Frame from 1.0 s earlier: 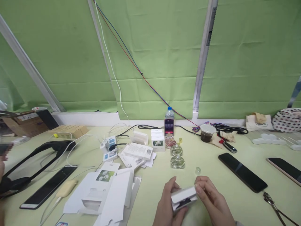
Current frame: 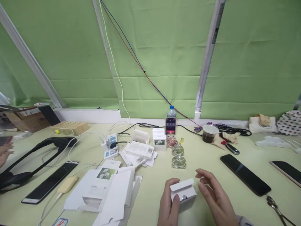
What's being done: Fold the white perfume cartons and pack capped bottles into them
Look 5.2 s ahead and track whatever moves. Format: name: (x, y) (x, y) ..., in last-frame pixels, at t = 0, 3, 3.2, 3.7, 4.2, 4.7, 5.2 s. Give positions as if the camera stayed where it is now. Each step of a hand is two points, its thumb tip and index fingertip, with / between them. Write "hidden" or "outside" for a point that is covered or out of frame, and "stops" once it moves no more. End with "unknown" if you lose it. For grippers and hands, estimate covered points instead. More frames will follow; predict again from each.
right hand: (200, 182)/(196, 175) (193, 196)/(178, 186) (195, 197)/(179, 185) (201, 190)/(198, 193) (200, 193)/(198, 201) (204, 200)/(199, 201) (204, 202)/(193, 194)

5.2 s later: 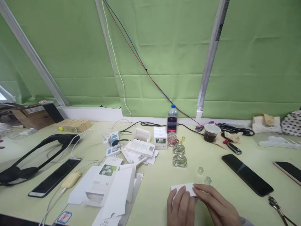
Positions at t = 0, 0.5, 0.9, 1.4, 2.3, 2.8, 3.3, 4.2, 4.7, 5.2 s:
small white flower-print perfume carton: (183, 191) (185, 191) (185, 191) (183, 191) (184, 194) (182, 193) (193, 204) (184, 202) (160, 145) (162, 147)
left hand: (189, 199)/(193, 197) (190, 198)/(193, 196) (189, 198)/(193, 197) (188, 200)/(193, 197) (171, 184)/(172, 176) (178, 201)/(179, 184) (180, 208)/(182, 198) (178, 215)/(174, 185) (163, 204)/(166, 191) (163, 206)/(167, 194)
right hand: (204, 200)/(193, 192) (201, 194)/(199, 199) (201, 195)/(200, 204) (205, 204)/(194, 193) (194, 206)/(187, 184) (188, 200)/(181, 183) (201, 206)/(199, 188) (192, 203)/(179, 186) (162, 141)/(161, 138) (162, 145)/(163, 141)

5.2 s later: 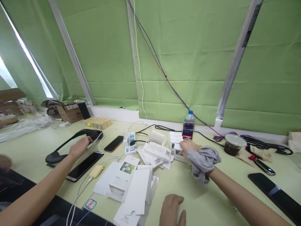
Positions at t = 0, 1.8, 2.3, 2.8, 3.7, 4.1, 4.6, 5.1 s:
plain white inner carton: (139, 188) (138, 191) (135, 192) (183, 202) (194, 201) stops
open white flower-print perfume carton: hidden (141, 206) (141, 206) (143, 198) (135, 200) stops
pile of white printed leaflets: (156, 154) (156, 154) (156, 154) (156, 154) (151, 156) (151, 157) (151, 157) (153, 158)
left hand: (179, 213)/(184, 202) (185, 207)/(182, 196) unknown
right hand: (180, 149)/(180, 146) (143, 225)/(137, 171) (141, 215)/(135, 178) (197, 224)/(182, 189) (180, 147)/(180, 144) (179, 149)/(178, 145) unknown

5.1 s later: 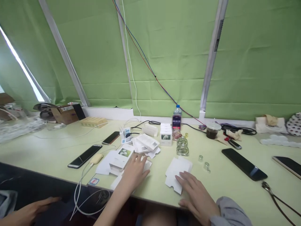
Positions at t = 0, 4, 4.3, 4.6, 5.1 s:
open white flower-print perfume carton: (132, 174) (130, 177) (130, 177) (134, 172) (138, 172)
left hand: (147, 168)/(147, 157) (134, 179)/(136, 174) (163, 201)/(165, 194) (146, 172)/(146, 164) (143, 178)/(139, 161)

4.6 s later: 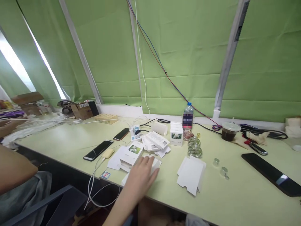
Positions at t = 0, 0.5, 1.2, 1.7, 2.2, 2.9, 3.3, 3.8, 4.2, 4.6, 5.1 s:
plain white inner carton: (191, 174) (191, 174) (191, 174) (191, 174) (198, 174) (197, 177) (203, 174) (204, 179) (202, 183) (200, 181) (202, 201)
open white flower-print perfume carton: (143, 169) (147, 170) (194, 177) (188, 154) (174, 160) (168, 164) (171, 168) (174, 181) stops
left hand: (157, 171)/(155, 163) (153, 177)/(149, 159) (184, 188)/(190, 164) (174, 160)/(166, 140) (172, 157)/(167, 144) (165, 155)/(164, 144) (169, 159)/(167, 154) (175, 163)/(173, 153) (196, 192)/(197, 166) (191, 184)/(197, 164) (192, 196)/(198, 190)

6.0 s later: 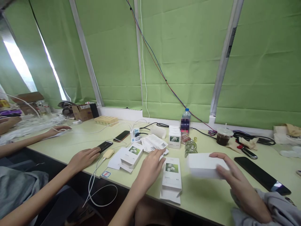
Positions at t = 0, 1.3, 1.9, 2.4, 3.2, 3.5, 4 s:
plain white inner carton: (207, 166) (193, 173) (195, 172) (195, 172) hidden hidden hidden
open white flower-print perfume carton: (172, 176) (170, 175) (173, 175) (182, 164) (191, 168) (193, 167) (187, 165)
left hand: (165, 158)/(168, 151) (172, 169)/(162, 171) (173, 169)/(165, 176) (173, 161)/(169, 161) (188, 210)/(179, 152) (193, 202)/(181, 154) (190, 191)/(176, 150)
right hand: (216, 164)/(210, 158) (196, 186)/(191, 171) (184, 192)/(175, 176) (197, 177)/(187, 163) (214, 193)/(200, 173) (210, 183)/(201, 171) (207, 182)/(195, 168)

